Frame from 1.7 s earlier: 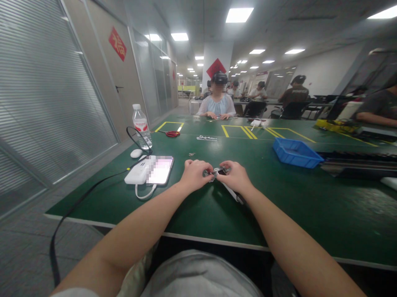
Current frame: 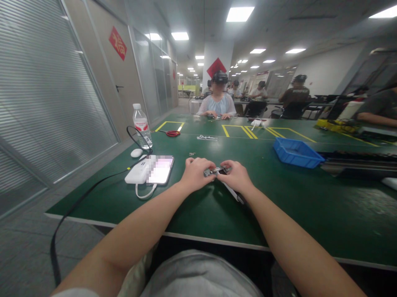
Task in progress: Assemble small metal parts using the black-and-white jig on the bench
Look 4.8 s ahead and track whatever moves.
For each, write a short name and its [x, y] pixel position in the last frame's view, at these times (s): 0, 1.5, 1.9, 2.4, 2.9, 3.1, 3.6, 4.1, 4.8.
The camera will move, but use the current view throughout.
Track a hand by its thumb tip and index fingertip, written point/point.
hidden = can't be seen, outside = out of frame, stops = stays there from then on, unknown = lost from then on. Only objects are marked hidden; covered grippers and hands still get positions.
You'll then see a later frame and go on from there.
black-and-white jig: [230, 186] [230, 186] [230, 186] [230, 186] [231, 186] [231, 185] [235, 176] [237, 176] [242, 179]
bunch of small metal plates: [212, 172] [212, 174] [213, 174] [213, 174] [213, 174] [215, 172] [224, 160] [228, 158] [226, 167]
left hand: [214, 176]/[214, 171] [213, 176]/[215, 172] [213, 176]/[214, 172] [213, 176]/[213, 171] [212, 175]/[215, 172] [213, 174]/[214, 169] [213, 170]/[214, 159] [213, 172]/[215, 164] [213, 176]/[216, 167]
right hand: [220, 175]/[221, 167] [219, 175]/[221, 167] [220, 175]/[222, 167] [219, 174]/[221, 167] [220, 175]/[221, 167] [220, 173]/[222, 165] [228, 163]/[227, 164] [230, 160]/[230, 161] [235, 168]/[239, 162]

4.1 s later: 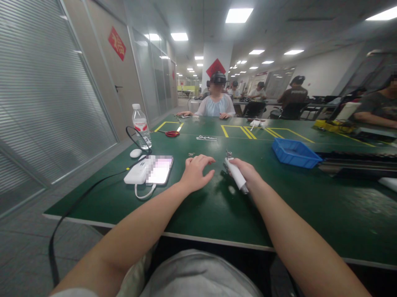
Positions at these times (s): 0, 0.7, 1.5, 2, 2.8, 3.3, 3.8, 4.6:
black-and-white jig: [236, 176] [241, 179] [295, 189] [331, 196] [330, 195] [353, 204] [353, 196] [361, 198]
bunch of small metal plates: [228, 158] [226, 167] [276, 175] [310, 180] [310, 179] [330, 186] [339, 187] [345, 190]
left hand: [212, 172]/[214, 164] [212, 177]/[215, 167] [213, 183]/[216, 175] [214, 183]/[216, 177] [214, 183]/[216, 179] stops
right hand: [229, 160]/[229, 161] [234, 168]/[239, 162] unknown

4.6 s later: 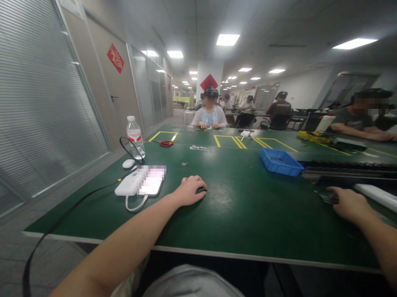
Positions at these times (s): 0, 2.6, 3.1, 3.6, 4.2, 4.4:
black-and-white jig: [340, 205] hidden hidden [293, 195] [225, 199] [221, 200]
bunch of small metal plates: [324, 197] [314, 190] stops
left hand: [205, 194]/[207, 191] [206, 193]/[207, 190] [206, 193]/[207, 190] [205, 193]/[207, 190] [209, 192]/[212, 179] [213, 197]/[218, 184]

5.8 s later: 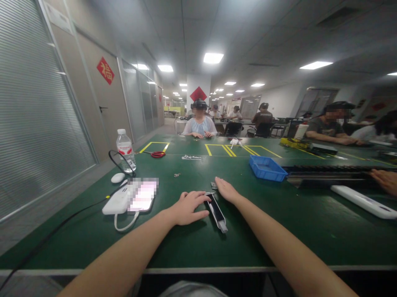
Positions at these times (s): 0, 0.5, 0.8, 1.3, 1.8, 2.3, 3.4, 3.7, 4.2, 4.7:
black-and-white jig: [216, 212] [216, 212] [216, 212] [216, 212] [216, 212] [216, 212] [212, 221] stops
bunch of small metal plates: [214, 185] [202, 186] [202, 186] [202, 186] [194, 187] [198, 192] hidden hidden [180, 190] [182, 190]
left hand: [208, 214]/[212, 202] [208, 214]/[212, 203] [209, 213]/[213, 200] [195, 195]/[198, 187] [196, 197]/[196, 181] [205, 198]/[204, 184] [192, 194]/[192, 194] [186, 189]/[186, 191] [181, 192]/[184, 183] [180, 190]/[184, 186]
right hand: [214, 178]/[212, 180] [247, 175]/[245, 174] [286, 189]/[293, 194] [213, 177]/[212, 178] [198, 173]/[192, 179] [204, 186]/[210, 193] [201, 199]/[205, 202] [198, 202]/[202, 202] [195, 200]/[198, 200] [195, 199]/[197, 201]

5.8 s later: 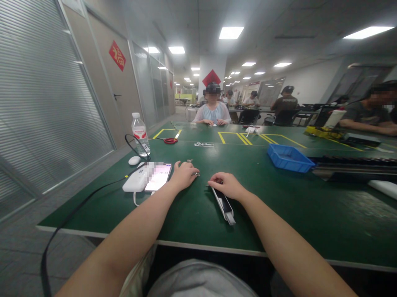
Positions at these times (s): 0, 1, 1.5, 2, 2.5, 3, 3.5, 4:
bunch of small metal plates: hidden [188, 173] [188, 173] [188, 173] [188, 174] [188, 169] [184, 168] [183, 167]
left hand: [196, 175]/[199, 174] [186, 166]/[190, 166] [183, 168]/[188, 167] [186, 174]/[190, 171] [186, 173]/[188, 173] [188, 167]/[190, 166] [187, 163]/[185, 163] [181, 163]/[185, 162]

